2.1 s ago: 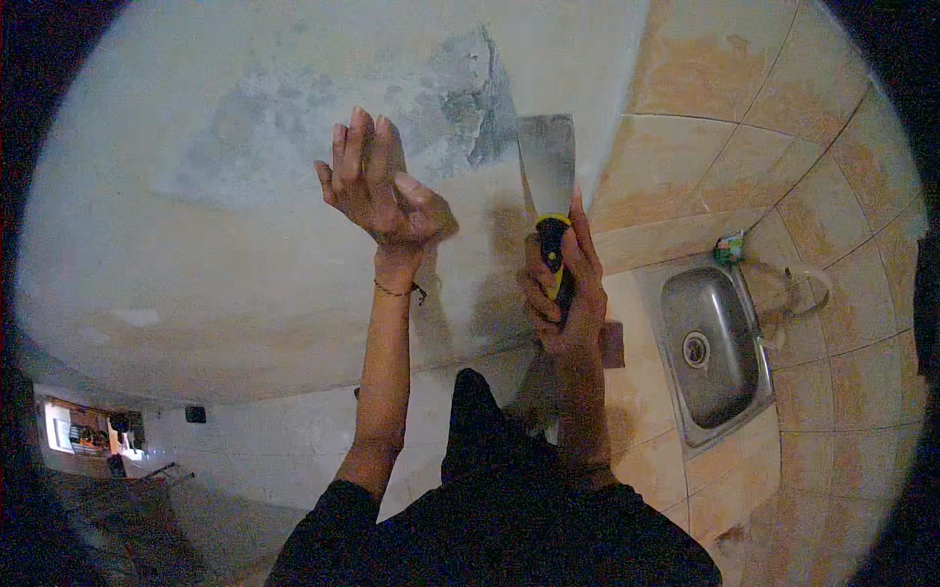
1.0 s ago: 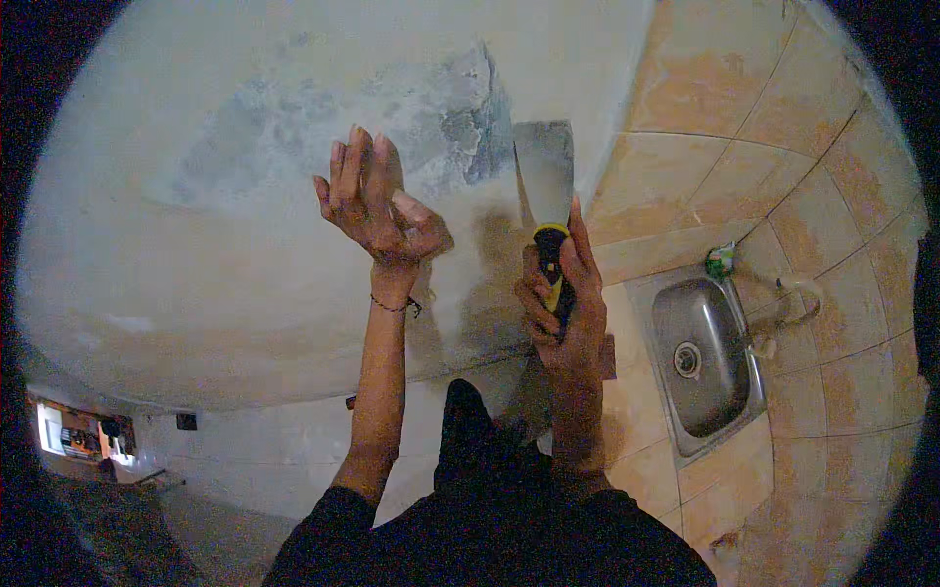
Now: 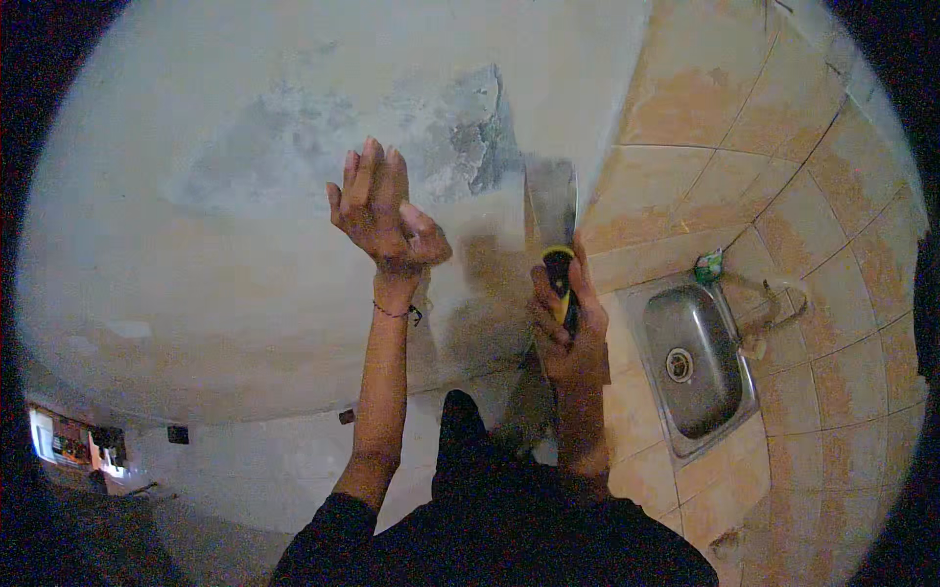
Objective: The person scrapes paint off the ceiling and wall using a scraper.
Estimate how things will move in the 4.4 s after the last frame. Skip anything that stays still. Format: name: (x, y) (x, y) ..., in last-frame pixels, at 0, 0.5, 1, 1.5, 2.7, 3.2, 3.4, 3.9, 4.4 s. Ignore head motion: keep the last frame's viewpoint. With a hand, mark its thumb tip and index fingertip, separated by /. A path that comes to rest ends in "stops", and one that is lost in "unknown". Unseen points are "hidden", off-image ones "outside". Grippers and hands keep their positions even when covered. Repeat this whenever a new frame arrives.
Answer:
metal scraper with black and yellow handle: (555, 242) (552, 208) (552, 227) (556, 221) stops
right hand: (575, 255)/(567, 224) (541, 246)/(548, 204) (581, 246)/(563, 202) stops

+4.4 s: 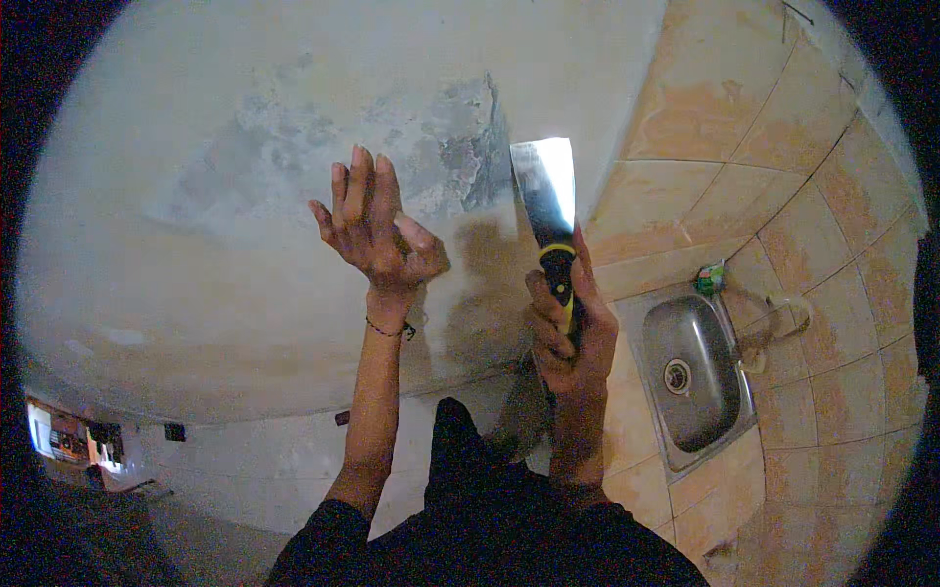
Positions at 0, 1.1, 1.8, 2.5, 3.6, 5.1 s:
metal scraper with black and yellow handle: (554, 238) (538, 221) (519, 284) (561, 264) (549, 241) (555, 234)
right hand: (582, 261)/(565, 222) (537, 259)/(545, 213) (526, 319)/(523, 274) (590, 283)/(575, 251) (578, 260)/(568, 226) (580, 261)/(567, 219)

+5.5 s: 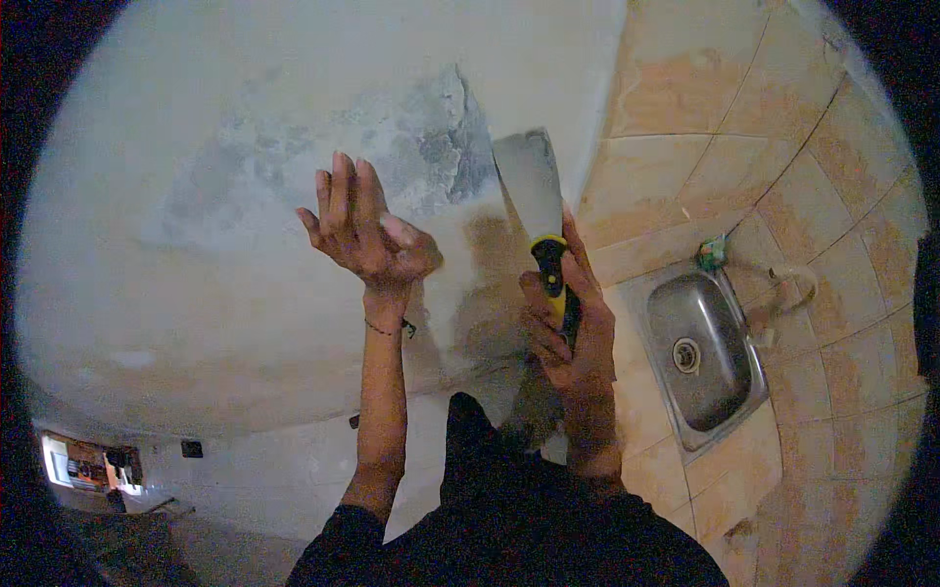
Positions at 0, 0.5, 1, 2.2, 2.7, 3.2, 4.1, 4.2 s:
metal scraper with black and yellow handle: (543, 229) (543, 223) (571, 232) (508, 219) (515, 221) (521, 220) (512, 225) (511, 225)
right hand: (570, 245)/(561, 211) (572, 245)/(560, 205) (597, 259)/(579, 224) (545, 241)/(536, 261) (551, 244)/(544, 263) (559, 244)/(555, 266) (553, 243)/(542, 259) (553, 244)/(542, 259)

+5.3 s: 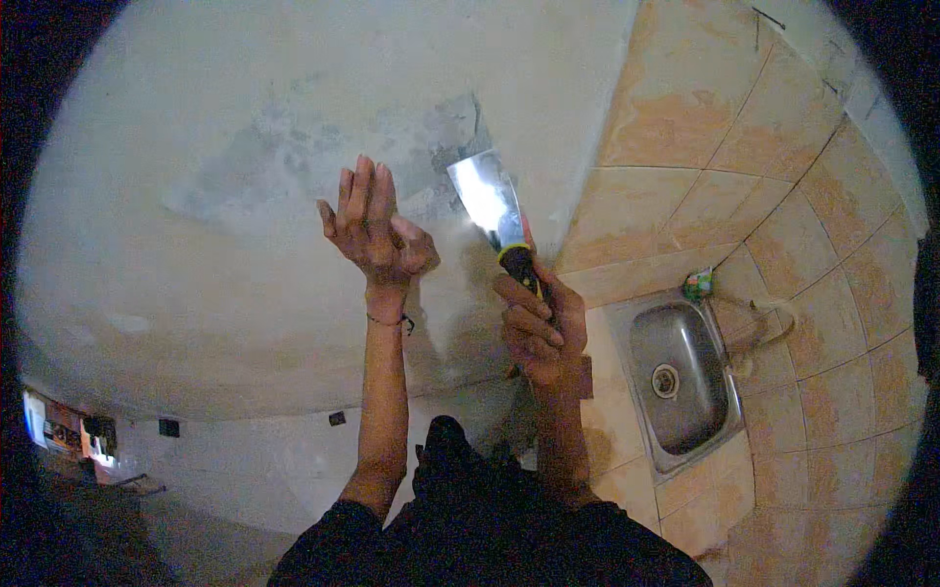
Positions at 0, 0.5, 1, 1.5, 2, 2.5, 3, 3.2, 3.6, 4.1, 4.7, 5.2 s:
right hand: (543, 262)/(530, 279) (544, 264)/(527, 265) (546, 263)/(537, 276) (550, 256)/(549, 281) (550, 260)/(549, 285) (551, 256)/(549, 283) (548, 257)/(544, 275) (545, 259)/(542, 275) (540, 259)/(537, 283) (538, 267)/(524, 270) (548, 276)/(527, 236) (546, 280)/(540, 299)

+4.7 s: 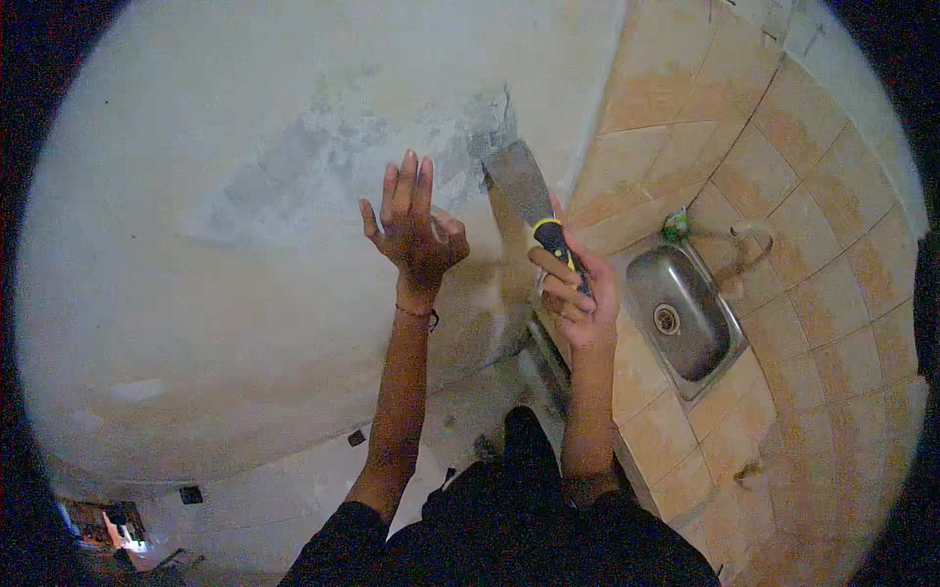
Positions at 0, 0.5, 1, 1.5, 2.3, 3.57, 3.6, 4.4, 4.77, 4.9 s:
right hand: (574, 236)/(550, 205) (566, 242)/(567, 258) (566, 230)/(568, 255) (567, 234)/(564, 246) (565, 242)/(567, 262) (530, 237)/(526, 207) (531, 238)/(527, 209) (539, 232)/(531, 201) stops

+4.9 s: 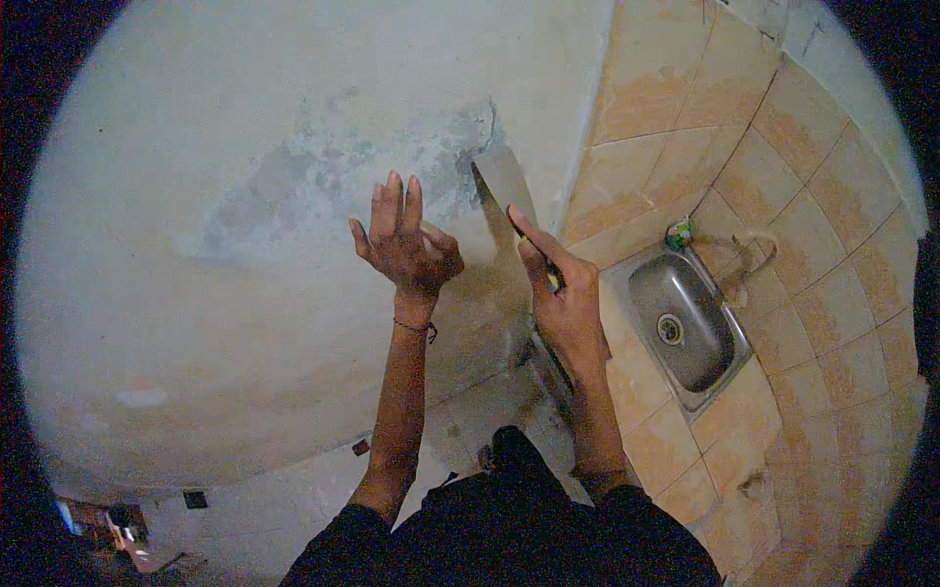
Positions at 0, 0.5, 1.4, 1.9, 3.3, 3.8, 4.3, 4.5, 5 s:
metal scraper with black and yellow handle: (519, 214) (521, 220) (520, 218) (522, 212) (529, 209) (529, 213) (533, 199) (528, 208) (533, 199)
left hand: (420, 224)/(412, 180) (424, 225)/(415, 180) (426, 224)/(414, 183) (436, 220)/(419, 177) stops
right hand: (523, 241)/(518, 214) (528, 246)/(521, 218) (532, 245)/(519, 216) (534, 236)/(523, 211) (536, 236)/(529, 207) (534, 237)/(528, 210) (540, 224)/(533, 195) (536, 233)/(528, 203) (536, 226)/(530, 194)

